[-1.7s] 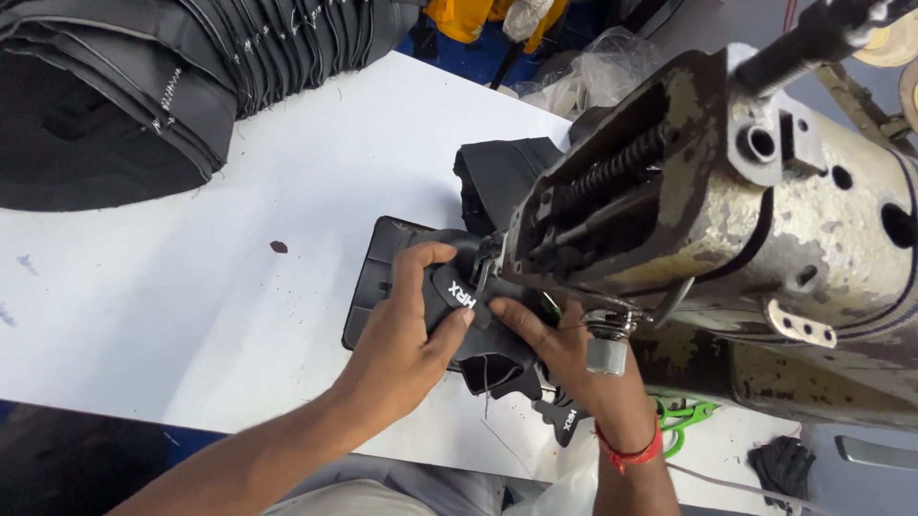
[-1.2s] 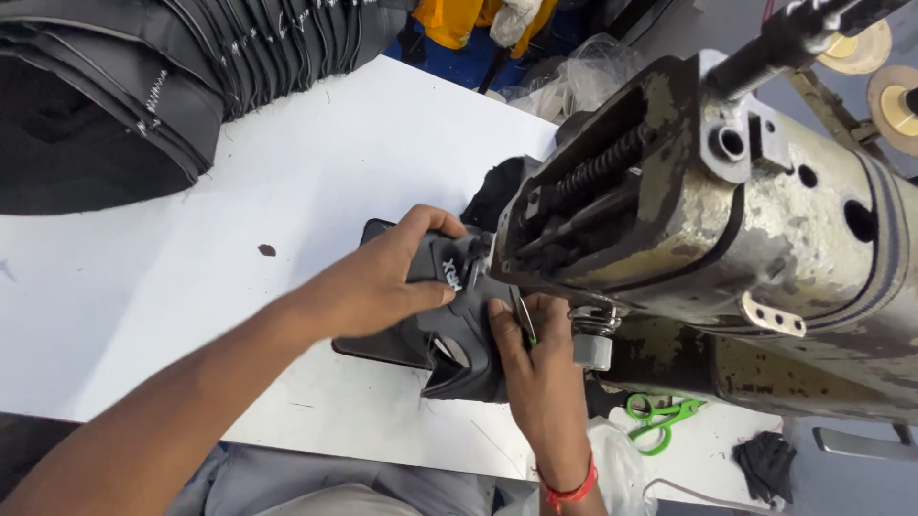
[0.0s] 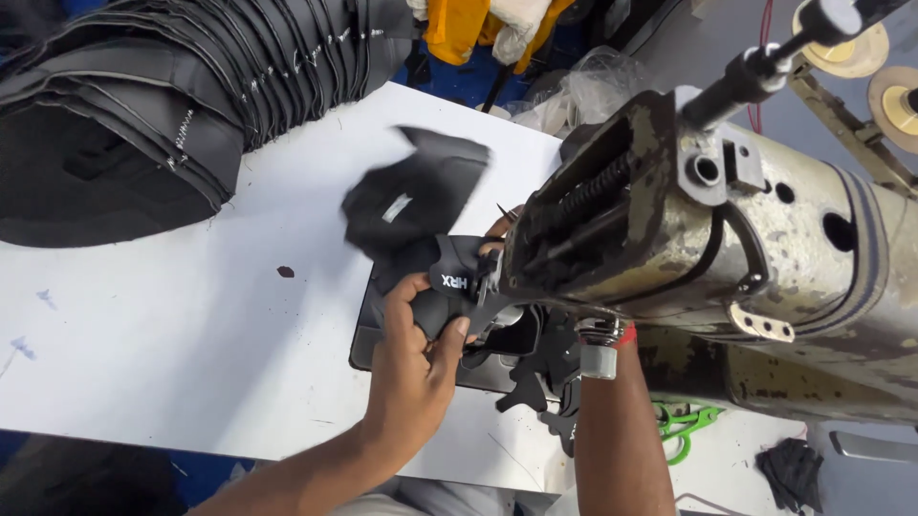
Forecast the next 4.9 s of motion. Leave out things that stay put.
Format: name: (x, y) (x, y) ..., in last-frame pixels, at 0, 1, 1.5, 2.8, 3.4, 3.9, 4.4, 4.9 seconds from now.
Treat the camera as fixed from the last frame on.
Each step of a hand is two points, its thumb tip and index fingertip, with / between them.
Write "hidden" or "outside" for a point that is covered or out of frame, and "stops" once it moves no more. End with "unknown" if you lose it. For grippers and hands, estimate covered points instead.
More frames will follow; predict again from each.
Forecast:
black shoe upper: (413, 193) (413, 193) (413, 193) (350, 220) (473, 109) hidden hidden hidden
black shoe upper: (442, 294) (445, 296) (422, 358) (422, 358) (463, 353) (452, 358) stops
green-handled thread snips: (506, 215) hidden hidden hidden (575, 382) (560, 359) (564, 383) (569, 375)
left hand: (462, 325)/(433, 283) (456, 322)/(441, 281) (370, 359)/(367, 343) (329, 339)/(327, 320) (408, 335)/(403, 244) (458, 339)/(439, 307) stops
right hand: (573, 301)/(572, 274) (616, 324)/(616, 317) (622, 364)/(608, 359) (393, 319)/(438, 312) (545, 375)/(541, 358) (526, 353)/(521, 330) (515, 376)/(515, 344) (578, 346)/(579, 347)

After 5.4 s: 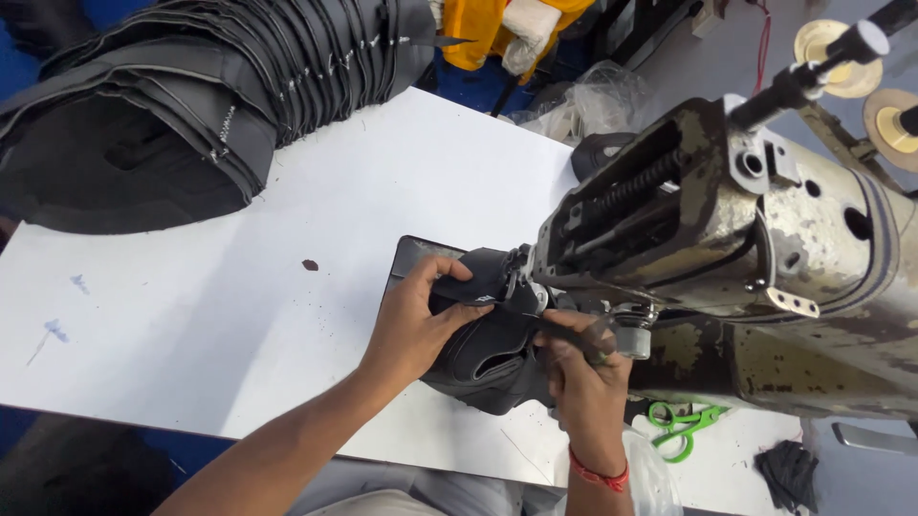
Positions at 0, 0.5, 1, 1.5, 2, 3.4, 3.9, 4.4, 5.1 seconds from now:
green-handled thread snips: (598, 338) (564, 314) (568, 324) (560, 318) (568, 322) (573, 324) (568, 322) (586, 329) (582, 331)
left hand: (487, 307)/(465, 280) (479, 301)/(461, 274) (479, 302)/(461, 274) (467, 315)/(469, 278) (485, 309)/(470, 281) (495, 317)/(471, 281) stops
right hand: (554, 336)/(545, 318) (525, 307)/(523, 323) (531, 321)/(532, 342) (516, 314)/(530, 324) (529, 309)/(541, 333) (529, 317)/(531, 312) (525, 319)/(526, 317) (539, 324)/(536, 314) (546, 315)/(546, 303)

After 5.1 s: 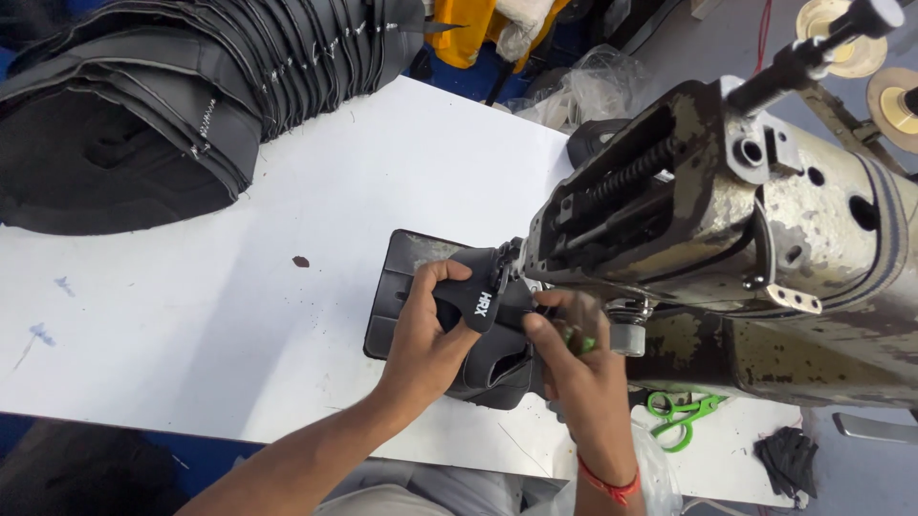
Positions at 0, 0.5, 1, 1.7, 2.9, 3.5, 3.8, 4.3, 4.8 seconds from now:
black shoe upper: (485, 327) (477, 323) (478, 318) (471, 292) (476, 275) (466, 265) (470, 259) (457, 303) (460, 307)
green-handled thread snips: (579, 330) (564, 316) (572, 313) (571, 307) (522, 385) (552, 350) (545, 351) (564, 389) (514, 367)
left hand: (488, 311)/(467, 278) (458, 284)/(476, 285) (481, 294)/(476, 296) (482, 277)/(477, 269) (490, 287)/(490, 244) (483, 273)/(460, 235) (486, 264)/(468, 226) (458, 347)/(460, 376) (488, 270)/(487, 239)
right hand: (542, 314)/(542, 300) (517, 307)/(525, 282) (521, 304)/(527, 285) (528, 306)/(521, 292) (498, 351)/(514, 314) (517, 324)/(527, 290) (517, 322)/(527, 286) (534, 346)/(552, 313) (517, 341)/(514, 297)

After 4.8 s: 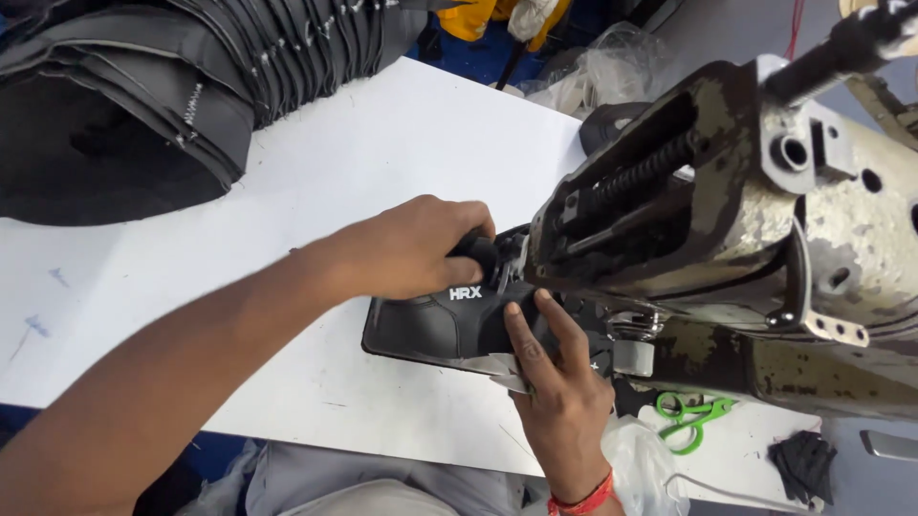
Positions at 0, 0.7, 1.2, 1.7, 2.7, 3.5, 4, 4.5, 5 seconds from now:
black shoe upper: (459, 308) (463, 313) (477, 307) (460, 277) (481, 246) (471, 245) stops
black shoe upper: (100, 158) (100, 158) (100, 158) (100, 158) (100, 158) (81, 156) (72, 188) (138, 394) (307, 381)
black HRX logo patch: hidden hidden hidden hidden hidden hidden (597, 398) (593, 394) (550, 440)
green-handled thread snips: (509, 381) (527, 371) (534, 346) (534, 348) hidden hidden (629, 407) (630, 410) (591, 453)
left hand: (481, 278)/(481, 242) (464, 316)/(478, 265) (474, 294)/(481, 247) (486, 246)/(512, 221) (514, 204)/(500, 194) outside (1, 207)/outside (91, 333)/(49, 285) (312, 448)/(307, 411)
right hand: (514, 352)/(509, 306) (532, 332)/(518, 297) (535, 315)/(523, 283) (539, 312)/(536, 285) (488, 438)/(490, 418) (551, 359)/(563, 337) (587, 401)/(615, 379) (595, 404)/(598, 409) (567, 453)/(566, 441)

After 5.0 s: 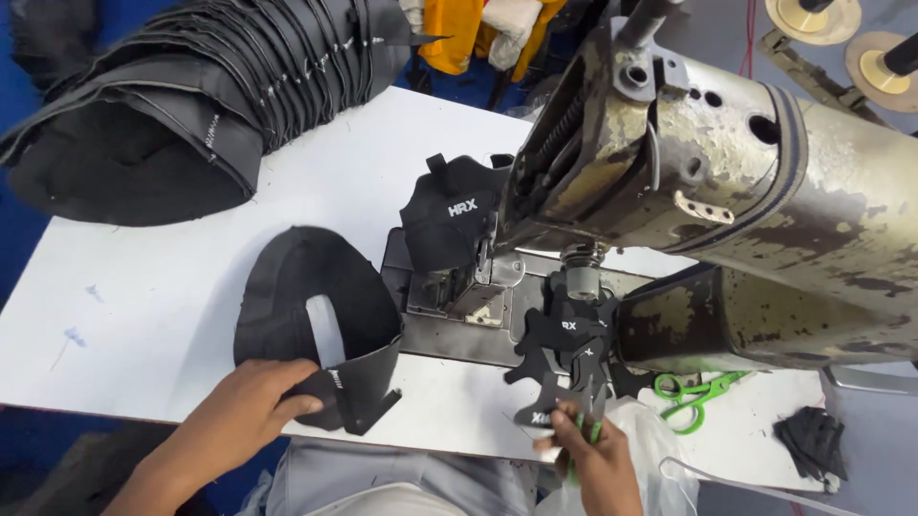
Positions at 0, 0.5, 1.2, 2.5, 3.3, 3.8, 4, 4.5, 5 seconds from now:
black shoe upper: (318, 327) (468, 434) (498, 394) (456, 409) (450, 402) (451, 402) (451, 401) (459, 344) (461, 263)
black HRX logo patch: (548, 411) (557, 451) (496, 419) (476, 400) (471, 398) (470, 398) (468, 399) (465, 360) (468, 294)
green-handled thread snips: (587, 420) (633, 425) (564, 436) (555, 366) (551, 365) (546, 367) (544, 370) (542, 332) (546, 258)
left hand: (325, 405)/(320, 377) (448, 432)/(453, 390) (479, 387)/(474, 365) (477, 375)/(452, 367) (472, 377)/(453, 371) (472, 372)/(450, 368) (467, 372)/(448, 368) (464, 330)/(454, 331) (466, 267)/(462, 277)
right hand: (564, 421)/(563, 412) (567, 435)/(574, 432) (516, 420)/(520, 420) (496, 397)/(525, 349) (489, 395)/(527, 353) (491, 400)/(528, 359) (493, 403)/(528, 363) (494, 361)/(528, 314) (492, 288)/(506, 246)

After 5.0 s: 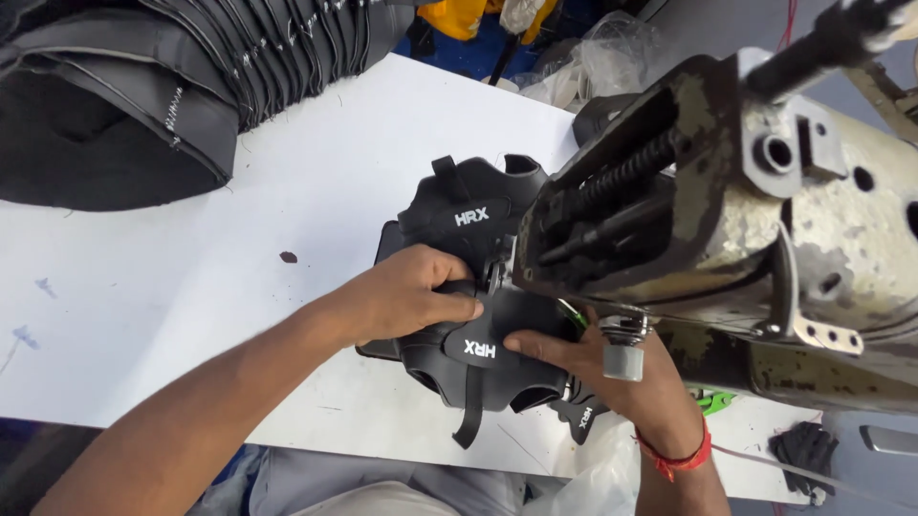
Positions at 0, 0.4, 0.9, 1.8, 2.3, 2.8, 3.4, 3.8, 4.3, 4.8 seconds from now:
black shoe upper: (480, 347) (480, 343) (479, 326) (464, 313) (477, 321) (478, 324) (474, 297) (473, 283) (477, 282) (459, 287)
black HRX logo patch: (479, 344) (478, 340) (478, 319) (467, 288) (475, 282) (474, 277) (473, 258) (472, 253) (486, 242) (465, 251)
green-handled thread snips: (574, 312) (576, 313) (563, 314) (543, 316) (554, 315) (550, 324) hidden hidden hidden hidden
left hand: (477, 311)/(471, 316) (477, 308)/(477, 308) (467, 310)/(475, 294) (446, 246)/(446, 194) (487, 311)/(466, 242) (473, 302)/(465, 240) (481, 289)/(466, 241) (477, 289)/(445, 246) (476, 265)/(452, 216) (486, 214)/(467, 214)
right hand: (508, 346)/(525, 288) (518, 347)/(531, 311) (548, 336)/(520, 315) (544, 337)/(504, 301) (501, 313)/(545, 291) (526, 308)/(545, 304) (562, 284)/(551, 254) (565, 265)/(551, 236) (568, 277)/(552, 246) (565, 266)/(571, 241)

